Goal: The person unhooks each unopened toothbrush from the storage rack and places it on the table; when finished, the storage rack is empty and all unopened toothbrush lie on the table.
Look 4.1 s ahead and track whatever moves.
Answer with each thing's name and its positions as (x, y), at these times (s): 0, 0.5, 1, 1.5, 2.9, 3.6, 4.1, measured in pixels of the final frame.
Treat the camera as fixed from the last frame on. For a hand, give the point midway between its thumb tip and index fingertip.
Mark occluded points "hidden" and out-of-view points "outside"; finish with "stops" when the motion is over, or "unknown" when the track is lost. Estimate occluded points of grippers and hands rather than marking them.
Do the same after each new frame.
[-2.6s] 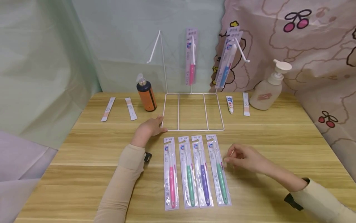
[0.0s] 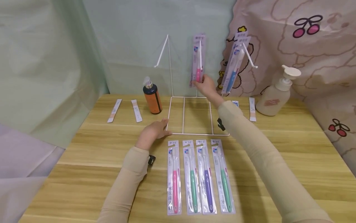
packaged pink toothbrush: (199, 61) (201, 63) (204, 69) (207, 77) (212, 98) (224, 104) (242, 147)
right hand: (190, 80) (195, 88) (201, 96) (206, 105) (215, 125) (225, 142) (244, 173)

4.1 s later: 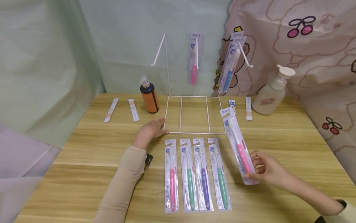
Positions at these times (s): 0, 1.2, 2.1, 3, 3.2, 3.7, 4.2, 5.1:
packaged pink toothbrush: (239, 146) (239, 173) stops
right hand: (240, 171) (240, 196) (242, 194) (219, 120) (212, 112) (196, 90) (191, 78) (195, 85)

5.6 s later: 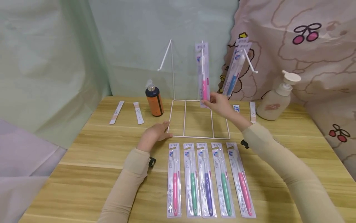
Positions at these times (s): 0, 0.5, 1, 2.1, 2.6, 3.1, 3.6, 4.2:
packaged pink toothbrush: (203, 75) (203, 83) (202, 97) (221, 116) (253, 147) (260, 172) (259, 176) (259, 179)
right hand: (197, 100) (196, 110) (195, 128) (211, 143) (249, 169) (259, 189) (258, 194) (259, 199)

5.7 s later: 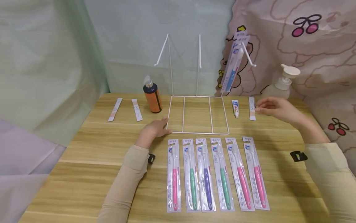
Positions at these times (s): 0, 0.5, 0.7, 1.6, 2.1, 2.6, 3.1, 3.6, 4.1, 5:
packaged blue toothbrush: (235, 64) (235, 64) (235, 64) (238, 73) (242, 85) (245, 96) (252, 100) (271, 128) (282, 158) (276, 173)
right hand: (252, 108) (234, 82) (227, 78) (226, 88) (228, 103) (233, 115) (237, 122) (261, 142) (276, 164) (275, 183)

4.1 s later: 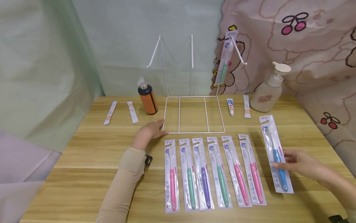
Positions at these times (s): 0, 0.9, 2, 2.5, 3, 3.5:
packaged blue toothbrush: (276, 154) (271, 169) stops
right hand: (270, 160) (271, 178) (245, 130) (230, 93) (220, 72) unknown

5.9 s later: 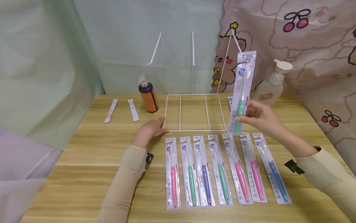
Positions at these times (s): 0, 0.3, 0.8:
right hand: (232, 115) (238, 118) unknown

